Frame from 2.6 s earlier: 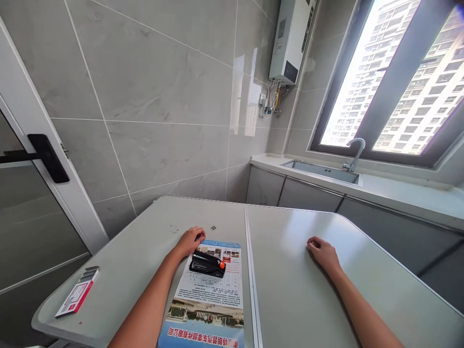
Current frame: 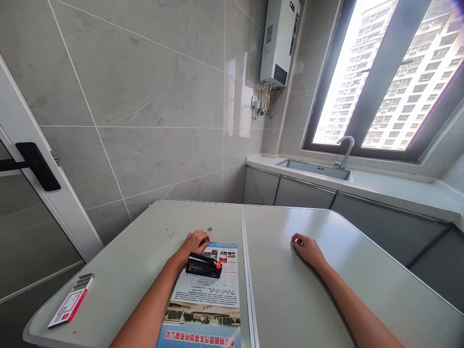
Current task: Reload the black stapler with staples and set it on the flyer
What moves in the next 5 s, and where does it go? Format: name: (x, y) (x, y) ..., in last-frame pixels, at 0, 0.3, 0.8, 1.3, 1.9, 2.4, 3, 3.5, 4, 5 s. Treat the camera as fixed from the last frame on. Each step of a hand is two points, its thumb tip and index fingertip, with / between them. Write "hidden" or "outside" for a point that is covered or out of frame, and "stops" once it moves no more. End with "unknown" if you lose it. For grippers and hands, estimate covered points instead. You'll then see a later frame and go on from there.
blue and white printed flyer: (205, 294) (205, 292) (204, 290) (208, 290) (223, 295) (225, 296) (242, 297) (252, 297) stops
left hand: (208, 243)/(209, 244) (208, 240)/(207, 244) (207, 238)/(207, 243) (208, 240)/(208, 243) (216, 244)/(217, 245) (215, 245)/(218, 246) (220, 252)/(225, 251) (227, 258)/(229, 253) (225, 255)/(229, 249) (227, 261)/(231, 255)
right hand: (295, 243)/(292, 243) (255, 252)/(253, 255) (237, 280)/(232, 273) (240, 279)/(235, 280) (252, 280)/(247, 280) (253, 278)/(249, 275) (271, 277)/(267, 279) (276, 282)/(278, 282) (275, 287)/(277, 283) (262, 268)/(269, 268)

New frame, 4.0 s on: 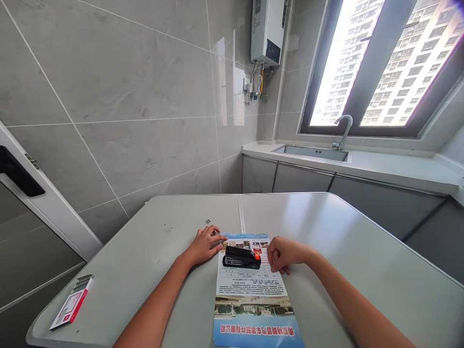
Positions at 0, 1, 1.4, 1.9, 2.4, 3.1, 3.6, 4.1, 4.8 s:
black stapler: (241, 257) (241, 257) (242, 256) (246, 250) (247, 250) (246, 250) (247, 246) (245, 246) (253, 236)
left hand: (223, 246)/(227, 240) (225, 252)/(230, 245) (224, 250)/(229, 245) (228, 254)/(230, 247) (234, 261)/(230, 254) (233, 262)/(229, 254) (233, 256)/(233, 236) (218, 227)/(231, 239) (216, 235)/(222, 231)
right hand: (273, 273)/(276, 268) (260, 255)/(267, 255) (246, 262)/(247, 255) (250, 248)/(249, 243) (262, 241)/(273, 254) (255, 240)/(262, 249) (248, 251)/(245, 243) (250, 256)/(237, 254) (257, 239)/(252, 232)

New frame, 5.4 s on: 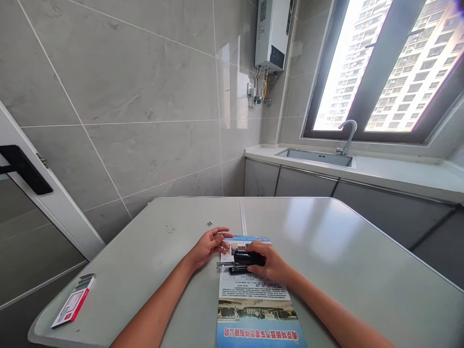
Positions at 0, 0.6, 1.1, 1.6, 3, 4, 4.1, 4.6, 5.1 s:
black stapler: (248, 261) (240, 266) (239, 265) (245, 262) (248, 264) (251, 247) (252, 247) (252, 252) (251, 254)
left hand: (224, 236)/(229, 231) (231, 255)/(239, 241) (231, 257)/(240, 242) (221, 238)/(225, 231) (221, 231)/(221, 230) (231, 246)/(230, 241) (232, 250)/(232, 243) (235, 255)/(237, 255) (235, 259)/(238, 258)
right hand: (247, 270)/(246, 255) (239, 276)/(228, 260) (241, 272)/(230, 259) (249, 257)/(239, 244) (277, 231)/(275, 224) (253, 253)/(246, 242) (254, 251)/(248, 241) (251, 256)/(247, 245) (252, 257)/(247, 247)

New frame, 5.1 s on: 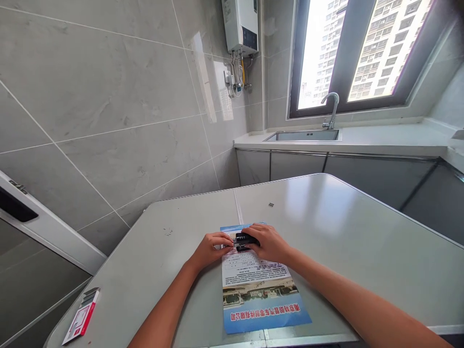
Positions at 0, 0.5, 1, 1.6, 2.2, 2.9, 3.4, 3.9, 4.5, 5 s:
black stapler: (248, 241) (246, 245) (254, 225) (279, 221) (273, 228) (274, 233) (263, 227) (259, 226) stops
left hand: (232, 249)/(235, 247) (228, 247)/(231, 244) (232, 241)/(231, 233) (233, 249)/(232, 230) (234, 252)/(234, 231) (235, 257)/(233, 234) stops
right hand: (248, 244)/(242, 235) (247, 249)/(240, 242) (253, 229)/(250, 220) (279, 227)/(276, 220) (270, 235)/(269, 229) (268, 241)/(267, 234) (259, 231)/(254, 225) (258, 229)/(250, 224) stops

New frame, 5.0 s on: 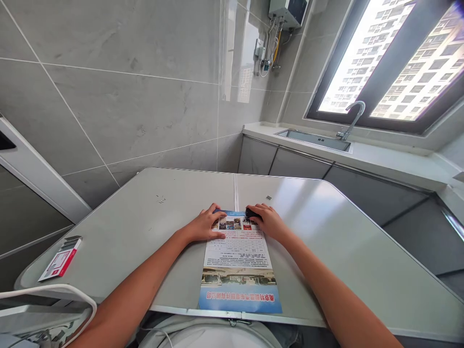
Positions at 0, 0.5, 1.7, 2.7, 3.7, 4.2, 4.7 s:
black stapler: (252, 214) (251, 215) (263, 203) (270, 226) (275, 226) stops
blue and white printed flyer: (239, 253) (239, 253) (233, 251) (279, 247) (280, 243) stops
left hand: (225, 238)/(228, 217) (225, 238)/(228, 217) (223, 234)/(224, 217) (202, 196)/(202, 200) (195, 192)/(196, 195) stops
right hand: (253, 217)/(246, 211) (255, 218)/(247, 216) (269, 209)/(269, 207) (276, 237)/(267, 223) (298, 205)/(300, 211) stops

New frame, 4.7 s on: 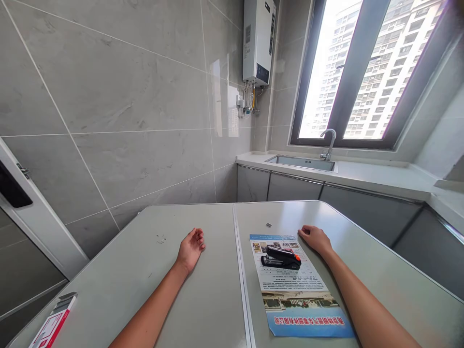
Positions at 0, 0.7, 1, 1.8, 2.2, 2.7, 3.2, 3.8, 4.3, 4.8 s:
black stapler: (281, 257) (280, 257) (278, 258) (250, 278) (231, 279) (197, 269) stops
blue and white printed flyer: (291, 277) (291, 277) (291, 280) (266, 301) (245, 304) (205, 297) stops
left hand: (197, 229)/(200, 232) (198, 229)/(200, 232) (198, 229)/(201, 232) (225, 257)/(226, 257) (218, 248)/(219, 251) (195, 244)/(197, 246) stops
right hand: (298, 230)/(303, 237) (288, 260)/(276, 251) (284, 268)/(268, 251) (254, 290)/(240, 274) (236, 291)/(229, 278) (200, 283)/(197, 270) (245, 220)/(245, 226) (267, 227)/(265, 228) (218, 225)/(213, 226) (222, 226)/(218, 225)

